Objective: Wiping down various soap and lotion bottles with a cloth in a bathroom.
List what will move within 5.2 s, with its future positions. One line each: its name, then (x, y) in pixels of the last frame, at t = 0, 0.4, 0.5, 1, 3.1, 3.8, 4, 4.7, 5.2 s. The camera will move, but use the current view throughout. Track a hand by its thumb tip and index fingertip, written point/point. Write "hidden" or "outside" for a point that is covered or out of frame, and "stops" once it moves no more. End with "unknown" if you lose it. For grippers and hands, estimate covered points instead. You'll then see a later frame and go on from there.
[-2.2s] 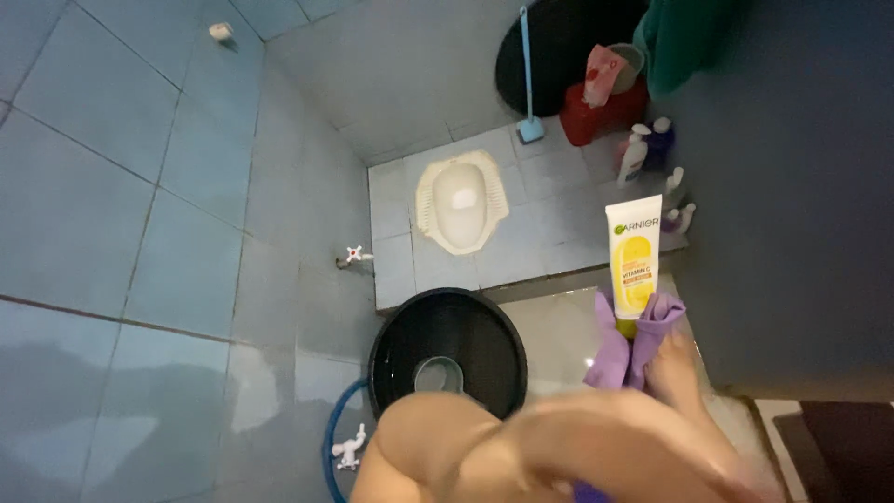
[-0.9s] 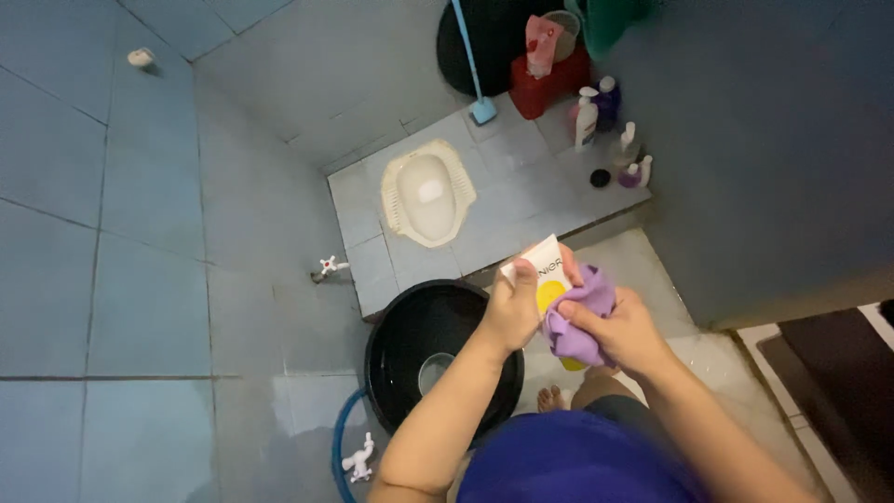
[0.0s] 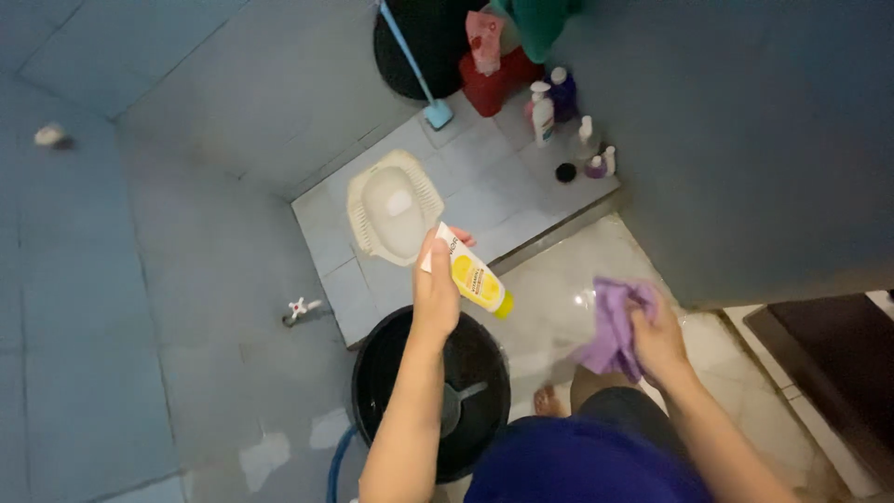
white and yellow Garnier tube: (469, 274) (507, 240) (516, 227) (543, 181) (528, 149) stops
purple cloth: (616, 327) (670, 334) (675, 328) (682, 349) (669, 240) (533, 167) (502, 198) (487, 249) (463, 306)
large clear pump bottle: (587, 141) (587, 141) (587, 141) (587, 141) (522, 153) (459, 230) (448, 257) (410, 330) (398, 348)
left hand: (423, 243)/(461, 237) (491, 213)/(497, 209) (499, 203)/(504, 201) (538, 171)/(537, 165) (501, 108)/(501, 106) (426, 148)/(430, 140) (417, 170)/(417, 158) (380, 267)/(388, 252) (368, 283)/(380, 269)
right hand: (623, 300)/(620, 286) (692, 299)/(676, 301) (699, 298)/(679, 301) (642, 349)/(636, 352) (768, 292)/(699, 263) (575, 183)/(532, 134) (503, 214)/(479, 185) (488, 246)/(462, 233) (463, 331)/(440, 328)

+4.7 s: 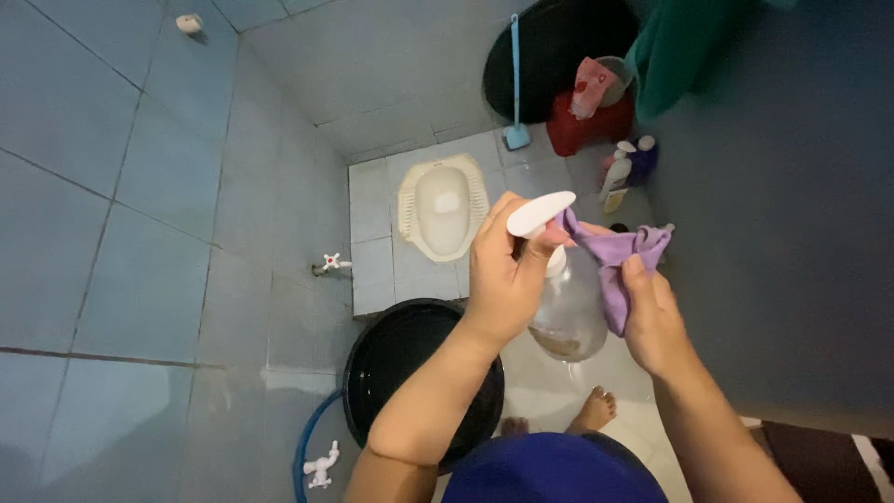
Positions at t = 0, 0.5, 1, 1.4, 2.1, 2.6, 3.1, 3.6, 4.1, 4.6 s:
purple cloth: (617, 261) (584, 306) (597, 316) (584, 303) (594, 291) (599, 305) (627, 319) (572, 307) (568, 328) (607, 341)
large clear pump bottle: (566, 303) (550, 312) (539, 312) (532, 315) (544, 346) (551, 356) (553, 328) (644, 348) (629, 363) (689, 397)
left hand: (558, 225)/(556, 216) (542, 237)/(546, 229) (502, 256)/(505, 231) (491, 278)/(499, 263) (477, 172)/(501, 190) (510, 194)/(523, 220) (539, 173)/(550, 170) (605, 245)/(614, 219) (574, 298)/(576, 301) (616, 306)/(623, 290)
right hand: (629, 258)/(591, 236) (564, 332)/(555, 318) (580, 352)/(585, 323) (567, 336)/(577, 296) (620, 289)/(569, 268) (624, 303)/(571, 271) (675, 330)/(663, 260) (683, 387)/(619, 309) (681, 410)/(617, 349) (772, 447)/(669, 333)

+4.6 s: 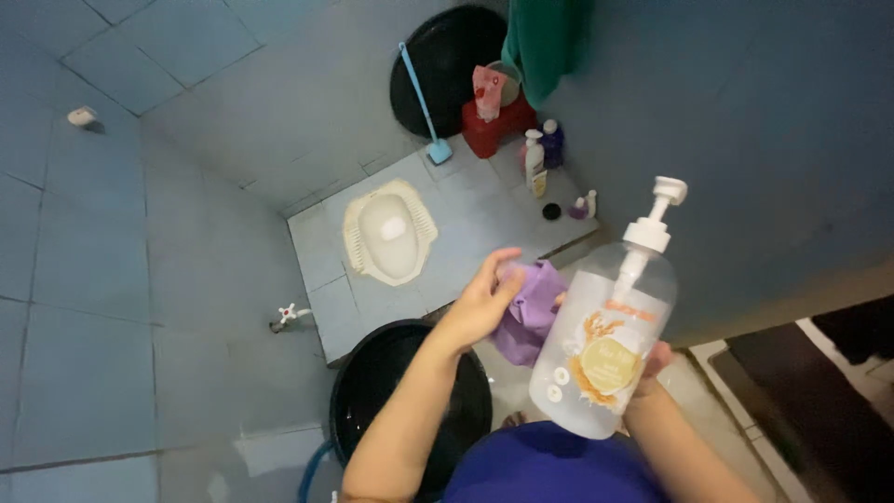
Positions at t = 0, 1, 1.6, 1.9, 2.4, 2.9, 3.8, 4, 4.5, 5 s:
purple cloth: (528, 310) (676, 291) (724, 303) (710, 362) (724, 299) (708, 301) (713, 380) (720, 315) (713, 383) (655, 266)
large clear pump bottle: (609, 333) (660, 278) (681, 306) (704, 289) (680, 309) (676, 308) (723, 304) (688, 327) (733, 299) (654, 318)
left hand: (522, 277)/(526, 261) (686, 340)/(678, 305) (702, 309)/(689, 277) (696, 376)/(693, 351) (732, 316)/(728, 290) (731, 338)/(726, 316) (714, 415)/(710, 384) (710, 319)/(704, 294) (721, 427)/(721, 397) (620, 247)/(619, 232)
right hand: (666, 346)/(572, 284) (656, 321)/(627, 281) (698, 319)/(658, 295) (744, 302)/(665, 279) (691, 324)/(658, 304) (677, 369)/(673, 295) (774, 335)/(687, 284) (739, 347)/(663, 312) (794, 317)/(686, 258) (702, 326)/(662, 260)

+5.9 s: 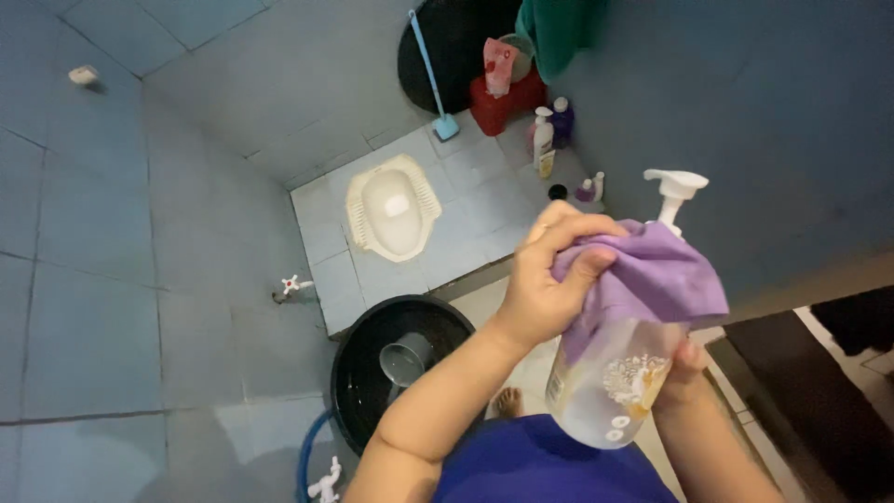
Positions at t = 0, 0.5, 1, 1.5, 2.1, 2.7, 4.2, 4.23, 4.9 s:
purple cloth: (643, 279) (551, 381) (507, 274) (469, 229) (463, 297) (518, 251) (554, 287) (557, 295) (484, 297)
large clear pump bottle: (624, 342) (624, 295) (567, 299) (556, 299) (570, 297) (561, 299) (552, 260) (554, 263) (535, 322)
left hand: (618, 266)/(617, 254) (529, 375)/(530, 359) (485, 278)/(490, 246) (443, 203)/(449, 187) (447, 287)/(464, 268) (496, 256)/(510, 229) (537, 293)/(537, 268) (536, 295)/(537, 271) (528, 262)/(551, 254)
right hand: (653, 302)/(612, 264) (671, 310)/(623, 234) (532, 343)/(552, 274) (523, 343)/(584, 260) (534, 334)/(603, 258) (536, 328)/(589, 257) (532, 313)/(587, 247) (535, 312)/(589, 247) (524, 364)/(549, 282)

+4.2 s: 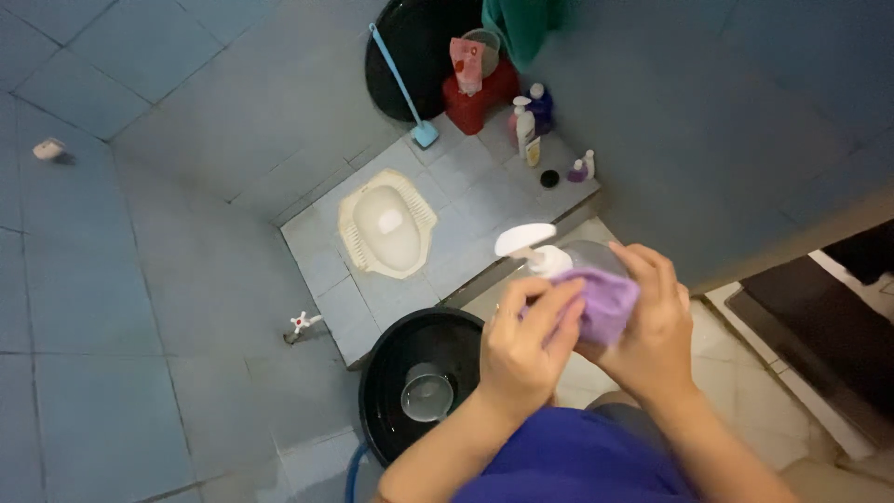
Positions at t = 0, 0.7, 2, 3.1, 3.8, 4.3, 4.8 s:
purple cloth: (601, 305) (515, 315) (657, 248) (724, 295) (712, 304) (683, 260) (625, 286)
large clear pump bottle: (583, 268) (574, 330) (693, 257) (706, 221) (710, 240) (707, 235) (737, 250)
left hand: (578, 308)/(575, 285) (551, 270)/(573, 257) (716, 333)/(702, 255) (727, 299)/(705, 252) (714, 324)/(707, 289) (688, 277)/(683, 248) (625, 296)/(633, 273)
right hand: (573, 321)/(617, 246) (575, 377)/(577, 285) (706, 258)/(710, 227) (727, 213)/(701, 190) (716, 233)/(702, 203) (711, 244)/(700, 201) (807, 237)/(731, 198)

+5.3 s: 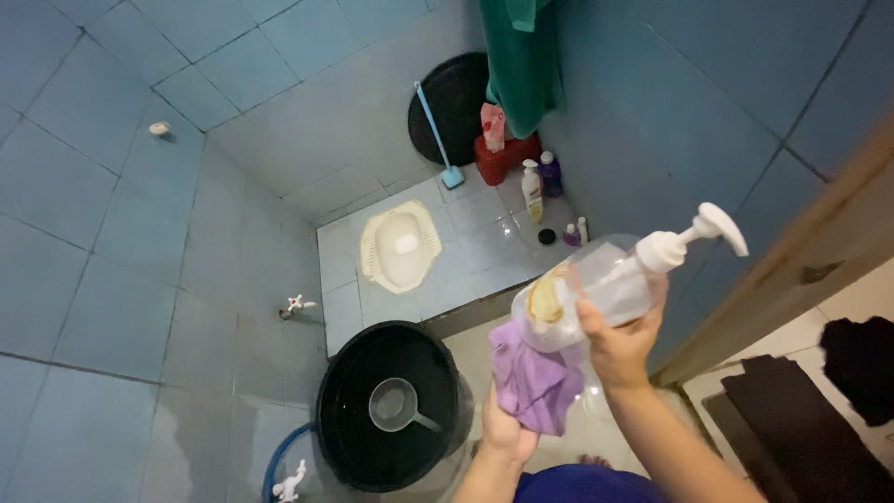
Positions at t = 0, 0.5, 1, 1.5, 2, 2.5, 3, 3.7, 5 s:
purple cloth: (535, 377) (485, 364) (466, 338) (470, 347) (487, 358) (524, 330) (531, 331) (507, 311) (548, 293)
large clear pump bottle: (594, 291) (583, 309) (580, 312) (624, 299) (625, 296) (601, 305) (585, 315) (561, 309) (566, 321)
left hand: (501, 360)/(529, 337) (467, 345)/(488, 308) (442, 328)/(457, 289) (426, 343)/(455, 294) (429, 338)/(468, 296) (527, 353)/(508, 305) (530, 316)/(537, 295) (516, 318)/(512, 290) (542, 332)/(551, 300)
right hand: (580, 306)/(639, 256) (594, 319)/(621, 271) (578, 333)/(626, 279) (624, 319)/(659, 267) (615, 322)/(657, 266) (591, 326)/(632, 276) (587, 327)/(599, 268) (561, 315)/(585, 254) (545, 349)/(581, 264)

